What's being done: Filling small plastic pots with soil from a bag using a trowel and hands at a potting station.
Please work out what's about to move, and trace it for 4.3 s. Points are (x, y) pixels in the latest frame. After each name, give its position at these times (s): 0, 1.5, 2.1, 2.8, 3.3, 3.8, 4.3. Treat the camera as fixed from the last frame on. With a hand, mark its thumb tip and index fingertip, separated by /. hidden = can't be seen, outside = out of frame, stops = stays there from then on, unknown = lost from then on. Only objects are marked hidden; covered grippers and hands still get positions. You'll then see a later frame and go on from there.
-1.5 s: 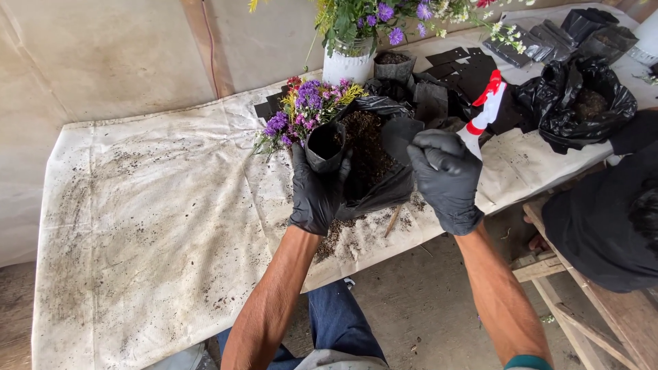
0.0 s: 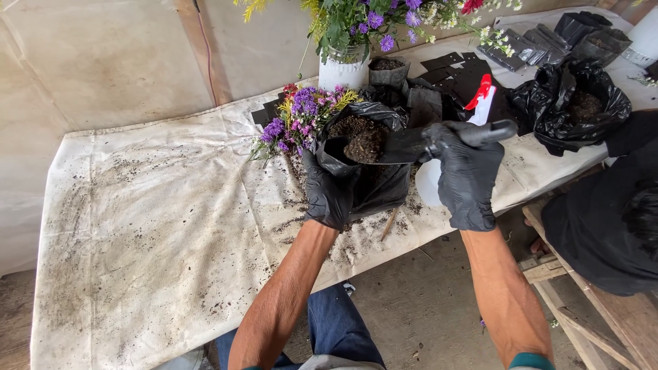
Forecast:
small black plastic pot: (338, 157) (320, 157) (328, 157) (341, 158) (335, 160) (332, 158) (301, 167)
black garden trowel: (432, 142) (438, 144) (422, 167) (411, 135) (402, 137) (424, 138) (417, 151)
left hand: (304, 144)/(329, 139) (289, 149)/(317, 142) (295, 148)/(321, 140) (311, 148)/(334, 141) (312, 147)/(337, 141) (303, 149)/(329, 142) (278, 159)/(301, 153)
right hand: (431, 126)/(441, 120) (423, 143)/(423, 147) (427, 156)/(433, 157) (402, 125)/(406, 126) (377, 136)/(385, 132) (416, 120)/(425, 113) (412, 139)/(415, 143)

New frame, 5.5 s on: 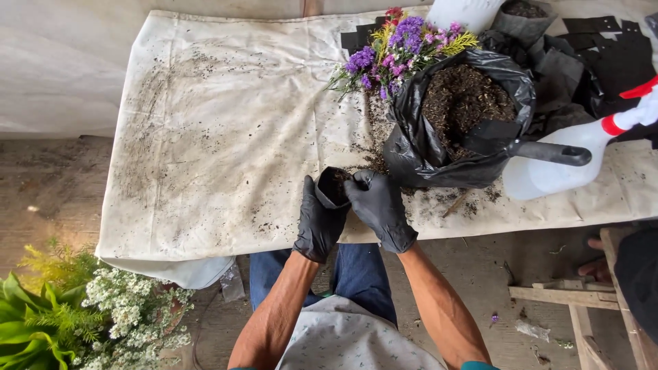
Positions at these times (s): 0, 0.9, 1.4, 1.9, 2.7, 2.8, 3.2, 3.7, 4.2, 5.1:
small black plastic pot: (332, 188) (339, 174) (340, 179) (344, 178) (343, 173) (344, 171) (340, 178) (338, 177) (341, 171) (334, 174)
left hand: (317, 163)/(333, 163) (329, 169)/(326, 171) (333, 170)/(324, 179) (335, 173)/(326, 182) (331, 165)/(324, 179) (333, 164)/(325, 178) (328, 167)/(321, 182) (334, 168)/(316, 176) (340, 167)/(325, 173) (326, 169)/(316, 178)
right hand: (342, 183)/(346, 182) (357, 166)/(356, 166) (345, 177)/(346, 180) (350, 177)/(359, 176) (354, 167)/(356, 172) (360, 163)/(360, 165) (351, 167)/(353, 171) (348, 170)/(355, 174) (345, 166)/(352, 164) (341, 170)/(345, 167)

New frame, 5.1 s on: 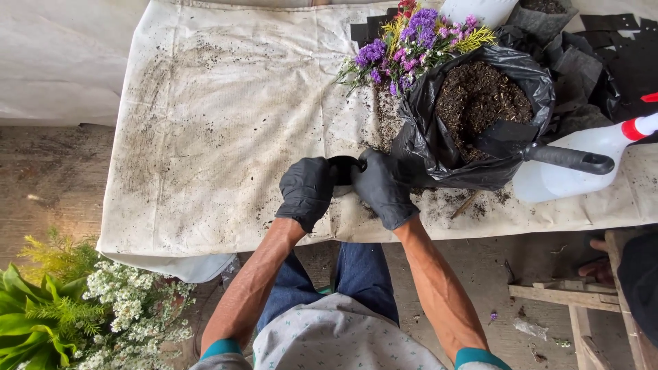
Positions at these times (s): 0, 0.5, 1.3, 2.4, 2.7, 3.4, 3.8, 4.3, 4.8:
left hand: (335, 168)/(324, 176) (335, 166)/(320, 178) (336, 153)/(329, 160) (333, 161)/(325, 165) (328, 165)/(322, 172) (325, 155)/(321, 161) (325, 165)/(320, 171) (333, 160)/(325, 168) (332, 159)/(323, 168)

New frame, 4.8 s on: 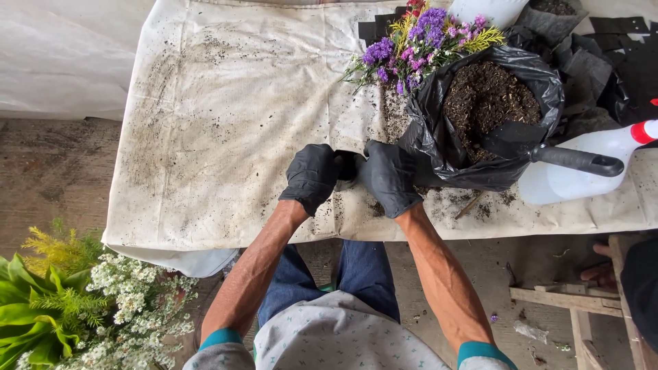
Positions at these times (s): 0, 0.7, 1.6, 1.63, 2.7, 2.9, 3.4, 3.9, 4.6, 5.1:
black garden trowel: (539, 151) (539, 151) (567, 138) (562, 131) (546, 164) (560, 167) (487, 193) (412, 191) (392, 172) (373, 166)
left hand: (337, 156)/(328, 166) (339, 151)/(328, 155) (347, 156)/(345, 153) (348, 156)/(346, 152) (353, 196)/(319, 140) (349, 199)/(318, 146) (355, 194)/(320, 141) (352, 193)/(320, 141) stops
right hand: (355, 154)/(358, 159) (412, 183)/(418, 179) (550, 128)/(568, 132) (545, 126)/(559, 129) (548, 150)/(543, 159) (563, 156)/(560, 168) (494, 184)/(491, 188) (412, 187)/(415, 195) (386, 167)/(392, 178) (369, 162)/(380, 170)

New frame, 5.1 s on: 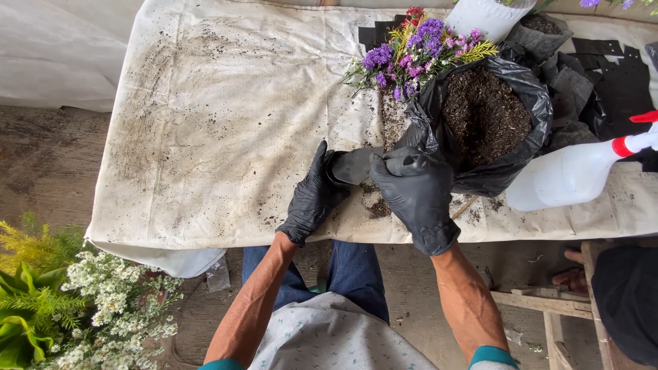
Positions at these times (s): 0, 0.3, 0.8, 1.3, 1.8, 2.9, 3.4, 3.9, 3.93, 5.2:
black garden trowel: (378, 165) (381, 170) (545, 147) (555, 154) (526, 157) (435, 193) (409, 187) (402, 176) (402, 176) (392, 174)
right hand: (374, 162)/(385, 170) (380, 166)/(389, 178) (557, 137)/(549, 163) (549, 149)/(555, 155) (530, 143)/(520, 157) (438, 189)/(439, 196) (413, 180)/(417, 189) (388, 169)/(397, 173) (387, 169)/(397, 173) (389, 183)/(393, 175)

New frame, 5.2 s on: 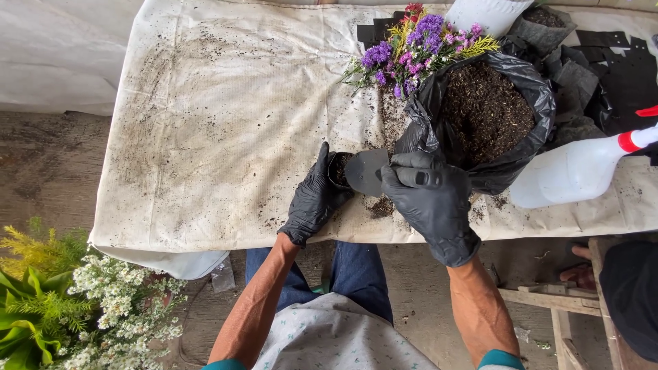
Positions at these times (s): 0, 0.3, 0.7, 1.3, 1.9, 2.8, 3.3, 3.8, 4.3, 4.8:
black garden trowel: (391, 175) (375, 179) (378, 176) (376, 176) (383, 173) (375, 178) (370, 178) (371, 179) (376, 175) (383, 173)
right hand: (388, 183)/(392, 175) (373, 188)/(374, 184) (413, 163)/(412, 167) (418, 160)/(417, 172) (418, 160)/(417, 171) (401, 163)/(400, 169) (389, 166)/(390, 170) (387, 170)/(390, 169) (387, 167)/(392, 164) (387, 171)/(395, 164)

